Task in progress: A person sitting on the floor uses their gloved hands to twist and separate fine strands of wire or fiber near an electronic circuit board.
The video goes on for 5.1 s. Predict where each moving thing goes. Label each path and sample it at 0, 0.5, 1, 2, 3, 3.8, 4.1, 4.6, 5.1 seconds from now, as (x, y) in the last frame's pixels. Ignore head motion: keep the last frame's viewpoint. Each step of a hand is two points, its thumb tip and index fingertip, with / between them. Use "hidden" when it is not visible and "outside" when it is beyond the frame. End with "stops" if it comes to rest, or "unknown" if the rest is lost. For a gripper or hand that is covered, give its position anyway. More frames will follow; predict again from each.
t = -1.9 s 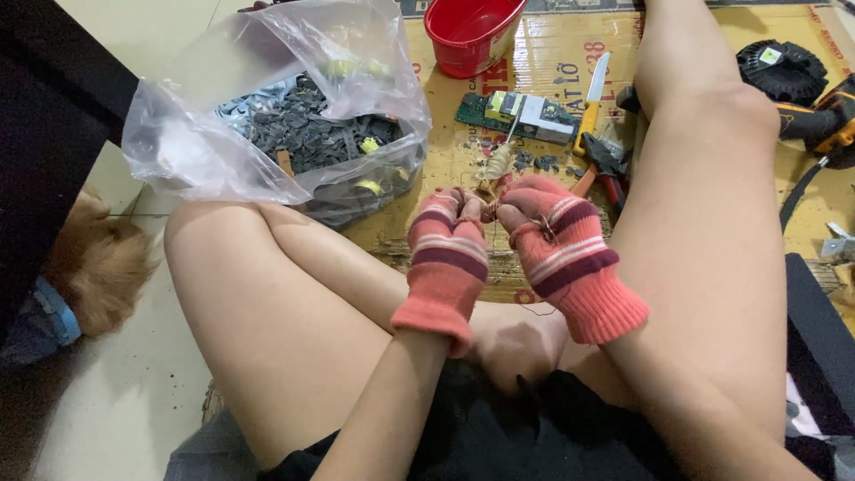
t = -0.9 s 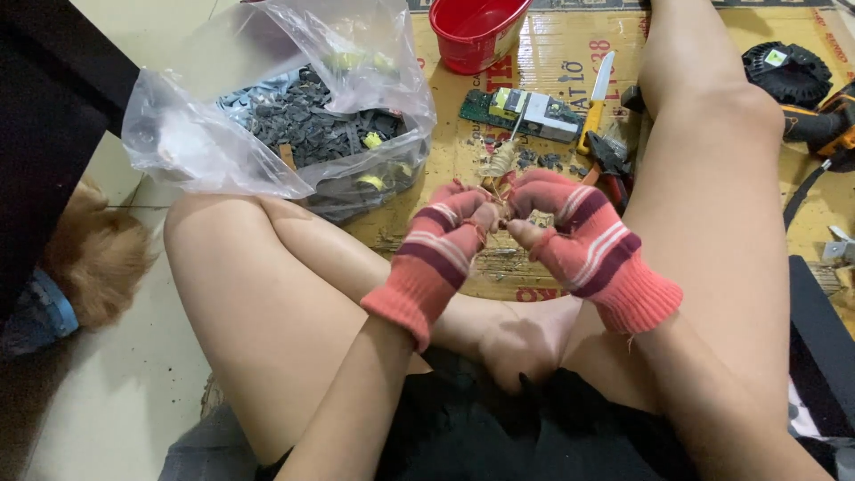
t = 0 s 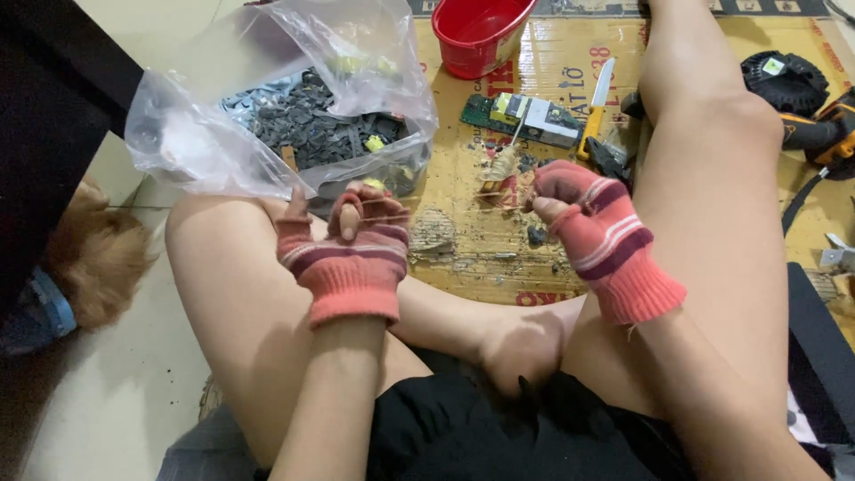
small wire-wound bobbin: (533, 200) (566, 193) (535, 187) (533, 171) (532, 179) (528, 191) (513, 195) (499, 202) (498, 214)
length of thin copper wire: (387, 211) (373, 238) (516, 174) (516, 174) (527, 179) (533, 185) (517, 187) (503, 198) (500, 207)
left hand: (304, 191)/(333, 215) (322, 212)/(338, 222) (500, 214)/(512, 191) (517, 193)/(515, 188) (530, 193)/(541, 185) (534, 193)/(544, 197) (522, 192)/(531, 197) (494, 197)/(497, 204) (502, 221)/(498, 211)
right hand: (529, 200)/(530, 214) (566, 183)/(561, 197) (534, 188)/(537, 180) (541, 179)/(526, 169) (532, 178)/(523, 172) (540, 181)/(543, 174) (515, 193)/(524, 181) (501, 219)/(503, 210) (502, 216)/(509, 216)

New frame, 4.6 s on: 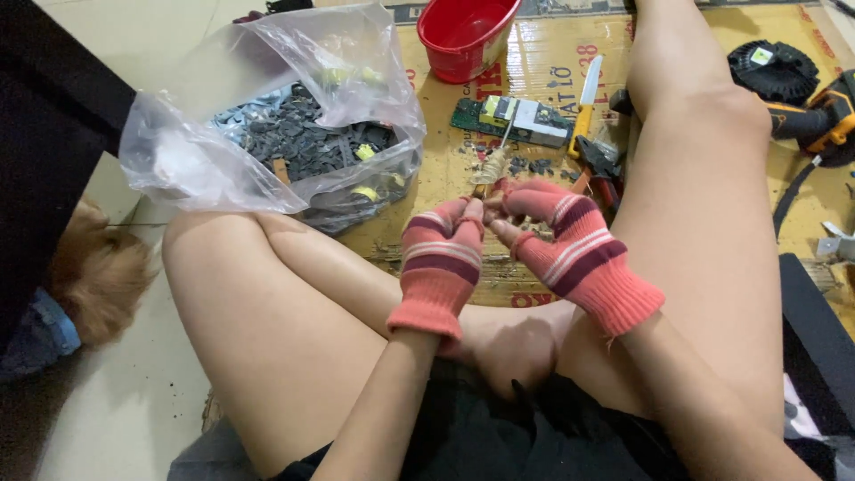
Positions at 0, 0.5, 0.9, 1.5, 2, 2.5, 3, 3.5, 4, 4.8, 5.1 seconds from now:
small wire-wound bobbin: (486, 206) (485, 218) (488, 215) (492, 213) (274, 213) (295, 167) (298, 182) (97, 222) hidden hidden hidden
length of thin copper wire: (490, 202) (487, 211) (495, 209) (545, 184) (605, 173) (674, 70) (658, 58) (609, 49) (564, 41) (395, 132) (479, 128)
left hand: (481, 201)/(486, 208) (489, 225)/(485, 215) (490, 226)/(485, 223) (503, 220)/(495, 224) (284, 210)/(280, 207) (293, 183)/(297, 159) (321, 184)/(298, 194) (124, 220)/(126, 216) (433, 158)/(429, 131) (308, 47)/(351, 74) (422, 122)/(442, 148)
right hand: (488, 224)/(490, 214) (490, 220)/(496, 220) (507, 218)/(506, 223) (562, 183)/(561, 159) (664, 135)/(662, 118) (704, 80)/(708, 49) (670, 54)/(683, 43) outside (576, 43)/(584, 4) (473, 195)/(434, 182) (532, 67)/(524, 64)

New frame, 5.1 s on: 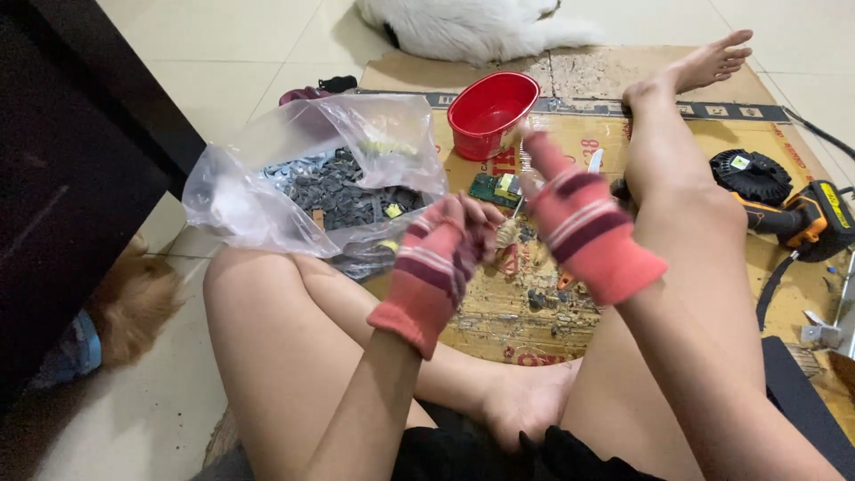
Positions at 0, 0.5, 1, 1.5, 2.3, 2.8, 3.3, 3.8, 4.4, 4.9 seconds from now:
length of thin copper wire: (501, 200) (508, 220) (521, 248) (518, 250) (510, 259) (537, 204) (489, 113) hidden hidden hidden
left hand: (458, 193)/(474, 215) (487, 218)/(505, 227) (509, 237)/(519, 232) (535, 321)/(526, 269) (513, 267)/(511, 259) (484, 258)/(485, 250) (476, 335)/(484, 329) (483, 322)/(475, 319) (476, 305)/(474, 313) (467, 286)/(467, 296)
right hand: (546, 156)/(538, 152) (516, 172)/(502, 165) (546, 199)/(537, 245) (527, 226)/(527, 246) (511, 228)/(510, 240) (534, 197)/(540, 198) (504, 126)/(500, 109) (490, 98)/(511, 105) (453, 167)/(457, 159) (441, 109)/(470, 75)

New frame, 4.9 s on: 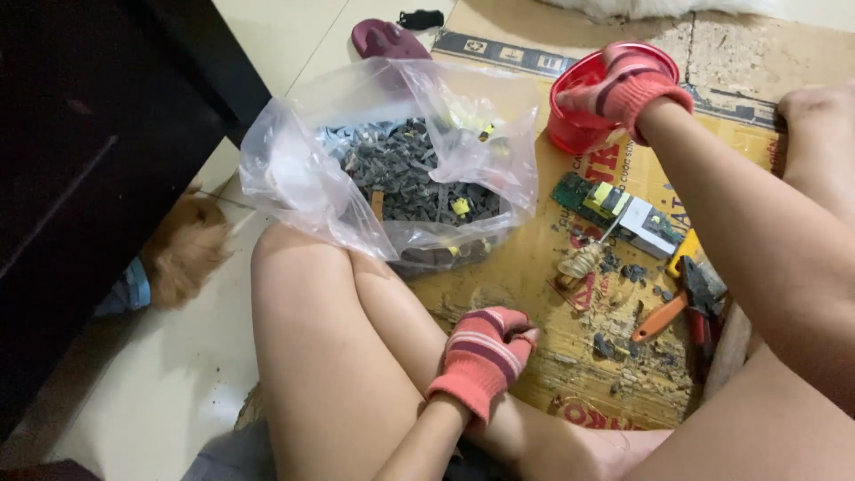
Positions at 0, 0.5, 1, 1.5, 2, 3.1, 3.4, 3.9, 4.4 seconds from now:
red plastic tub: (601, 96) (582, 149) (590, 235) stops
small wire-wound bobbin: hidden hidden hidden (557, 330) (494, 311) (564, 329) (589, 336) (583, 334) (594, 347)
left hand: (533, 333)/(529, 340) (515, 317)/(510, 303) (532, 376)/(552, 367) (554, 334)/(554, 314) (487, 278)/(494, 279) (577, 333)/(586, 310) (578, 331)/(584, 320) (576, 331)/(590, 331) (588, 353)/(608, 359)
right hand: (553, 104)/(602, 61) (588, 204)/(576, 193) (625, 323)/(629, 336) (592, 375)/(565, 362) (503, 423)/(507, 340) (643, 323)/(638, 342) (640, 329)/(637, 346) (592, 342)/(610, 355) (640, 352)/(646, 374)

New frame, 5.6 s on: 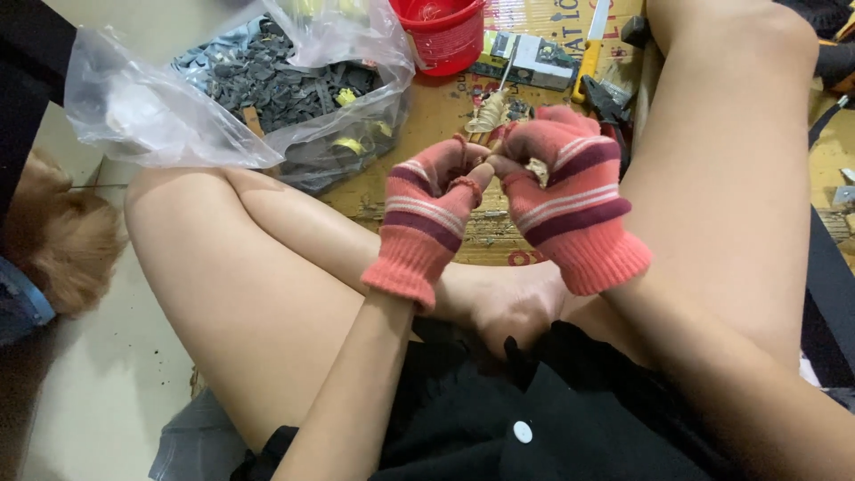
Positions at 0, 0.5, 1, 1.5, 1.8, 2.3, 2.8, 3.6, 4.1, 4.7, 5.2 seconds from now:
small wire-wound bobbin: (486, 159) (493, 141) (482, 143) (476, 157) (474, 160) (483, 158) (420, 186) (462, 165) (478, 167) (473, 184) (473, 183)
left hand: (493, 166)/(496, 165) (500, 147)/(498, 122) (483, 148)/(483, 123) (480, 183)/(475, 145) (479, 184)/(474, 149) (482, 178)/(487, 164) (424, 177)/(429, 177) (467, 163)/(463, 159) (474, 167)/(483, 161) (479, 192)/(480, 188) (477, 200)/(470, 183)
right hand: (502, 159)/(507, 176) (505, 143)/(518, 162) (491, 152)/(497, 132) (491, 164)/(491, 163) (481, 164)/(480, 164) (498, 178)/(500, 175) (671, 60)/(620, 102) (467, 166)/(469, 179) (483, 162)/(484, 147) (468, 176)/(479, 181) (478, 179)/(476, 189)

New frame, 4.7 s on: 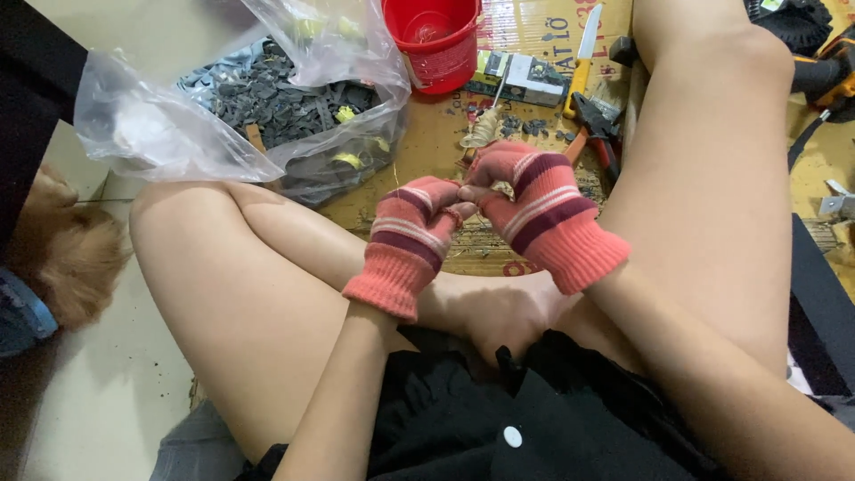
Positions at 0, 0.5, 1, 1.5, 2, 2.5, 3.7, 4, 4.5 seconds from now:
small wire-wound bobbin: (466, 196) (467, 196) (474, 185) (405, 201) (434, 196) (451, 191) (464, 200) (471, 206) (417, 212)
left hand: (473, 204)/(474, 200) (471, 212)/(464, 196) (479, 209)/(469, 202) (411, 200)/(403, 203) (440, 195)/(433, 198) (454, 184)/(448, 176) (471, 212)/(475, 208) (471, 225)/(474, 221) (411, 219)/(412, 218)
right hand: (461, 189)/(472, 194) (471, 192)/(470, 201) (503, 134)/(499, 120) (561, 118)/(550, 140) (459, 180)/(453, 180) (456, 196)/(462, 203) (467, 200)/(459, 200) (489, 209)/(474, 205) (624, 77)/(583, 105)

